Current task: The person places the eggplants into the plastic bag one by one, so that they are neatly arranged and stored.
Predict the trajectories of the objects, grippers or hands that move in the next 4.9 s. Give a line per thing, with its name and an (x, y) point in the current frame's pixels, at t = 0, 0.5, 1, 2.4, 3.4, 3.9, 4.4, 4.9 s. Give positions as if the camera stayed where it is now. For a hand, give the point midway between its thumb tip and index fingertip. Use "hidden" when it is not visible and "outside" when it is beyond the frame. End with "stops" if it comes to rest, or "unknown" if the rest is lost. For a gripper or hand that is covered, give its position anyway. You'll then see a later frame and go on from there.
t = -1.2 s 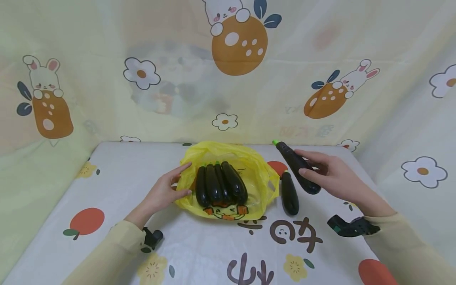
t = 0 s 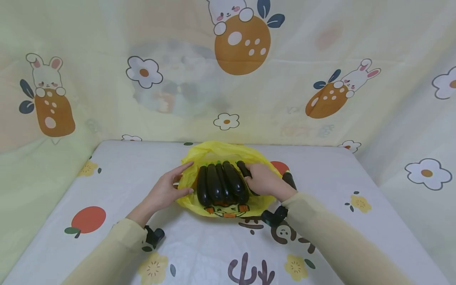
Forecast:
dark purple eggplant: (247, 175) (247, 176) (247, 176) (253, 183) stops
dark purple eggplant: (289, 184) (289, 184) (289, 184) (289, 184) (290, 195) (294, 195) (305, 184) (287, 178)
right hand: (252, 171) (257, 182) (256, 180) (319, 177) (290, 188) (295, 188) (307, 177) (294, 171)

